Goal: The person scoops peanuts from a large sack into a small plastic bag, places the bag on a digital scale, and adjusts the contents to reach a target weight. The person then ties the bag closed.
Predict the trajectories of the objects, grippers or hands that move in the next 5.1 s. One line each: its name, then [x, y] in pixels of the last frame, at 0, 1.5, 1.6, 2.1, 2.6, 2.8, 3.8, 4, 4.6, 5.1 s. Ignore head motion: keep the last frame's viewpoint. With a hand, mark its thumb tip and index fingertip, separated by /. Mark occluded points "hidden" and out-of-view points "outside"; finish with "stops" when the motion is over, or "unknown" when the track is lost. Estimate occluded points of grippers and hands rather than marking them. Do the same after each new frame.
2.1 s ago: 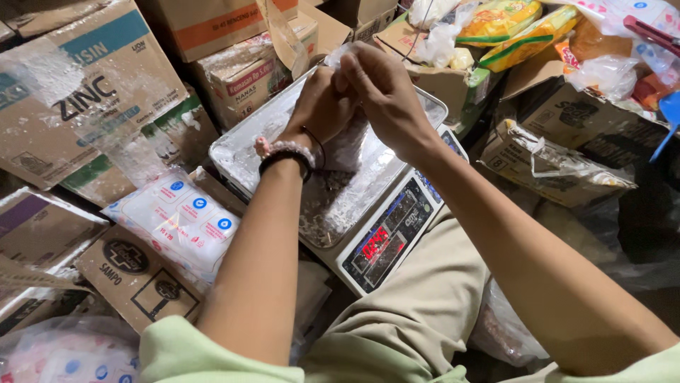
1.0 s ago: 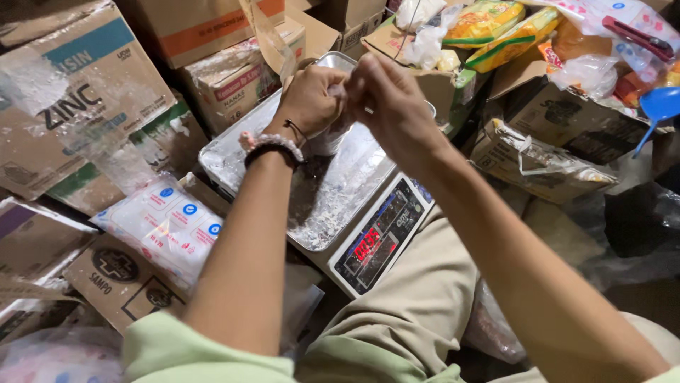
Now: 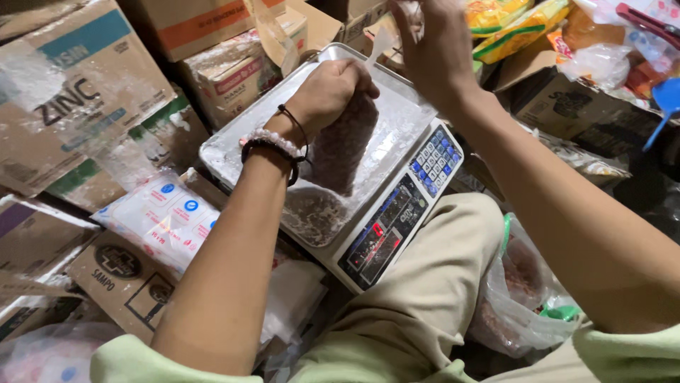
small clear plastic bag of peanuts: [345, 140] [357, 137] [357, 135] [362, 132] [350, 129] [369, 123] [360, 128] [360, 133] [331, 132] [317, 151]
left hand: [359, 67]/[366, 87] [372, 86]/[391, 28] [372, 77]/[398, 31] [356, 82]/[379, 80] [355, 72]/[350, 74] [357, 72]/[355, 68] [357, 74]/[371, 82] [361, 78]/[370, 86] [360, 75]/[353, 85] [364, 75]/[344, 107]
right hand: [381, 9]/[381, 4] [371, 61]/[370, 68] [371, 62]/[366, 63] [373, 61]/[371, 64] [366, 60]/[361, 67] [364, 42]/[365, 58] [366, 60]/[359, 53] [363, 49]/[352, 55] [345, 55]/[342, 79] [318, 103]/[317, 125]

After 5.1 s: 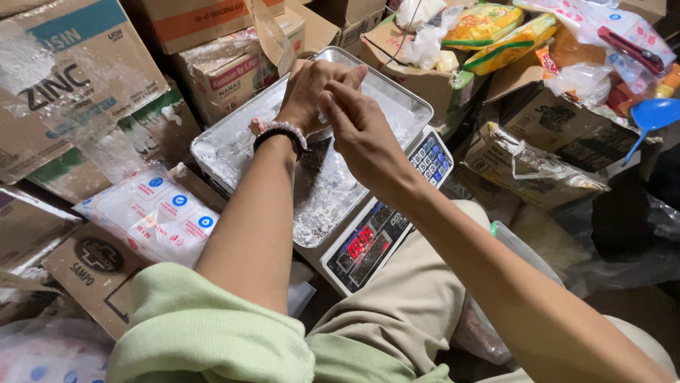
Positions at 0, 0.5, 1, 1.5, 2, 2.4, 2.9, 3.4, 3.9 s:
small clear plastic bag of peanuts: [316, 144] [302, 87] [282, 96] [281, 111] [282, 110] [282, 111] [272, 117] [268, 119] [277, 114]
left hand: [365, 70]/[343, 101] [376, 55]/[358, 74] [347, 59]/[346, 56] [359, 106]/[349, 112] [339, 136]/[342, 129] [338, 142]/[342, 135] [342, 108]/[328, 124] [335, 105]/[325, 118] [344, 119]/[337, 128]
right hand: [320, 95]/[317, 117] [307, 170]/[276, 166] [345, 102]/[363, 91] [332, 102]/[359, 112] [351, 130]/[361, 130] [340, 144]/[348, 157] [322, 137]/[330, 162] [319, 142]/[332, 176] [329, 150]/[323, 128]

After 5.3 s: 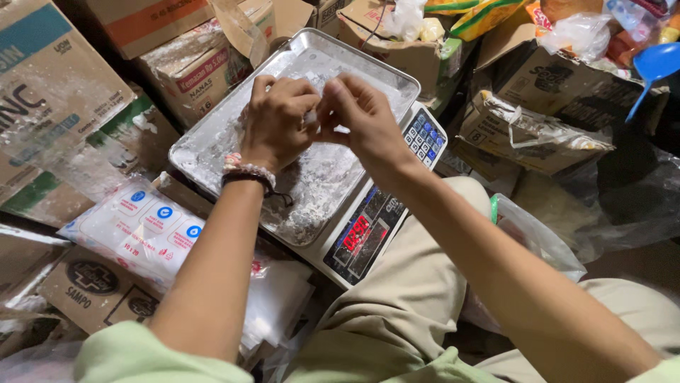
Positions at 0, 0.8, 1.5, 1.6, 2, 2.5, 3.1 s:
small clear plastic bag of peanuts: [266, 122] [299, 116] [307, 119] [311, 119] [296, 127] [302, 112] [301, 116]
left hand: [323, 108]/[318, 110] [318, 65]/[308, 86] [327, 68]/[348, 51] [328, 68]/[343, 71] [302, 78]/[301, 75] [318, 53]/[318, 55] [332, 51]/[317, 50]
right hand: [329, 90]/[321, 109] [339, 68]/[341, 62] [340, 56]/[340, 55] [337, 56]/[333, 52] [327, 46]/[323, 56] [323, 28]/[318, 46] [329, 32]/[320, 52]

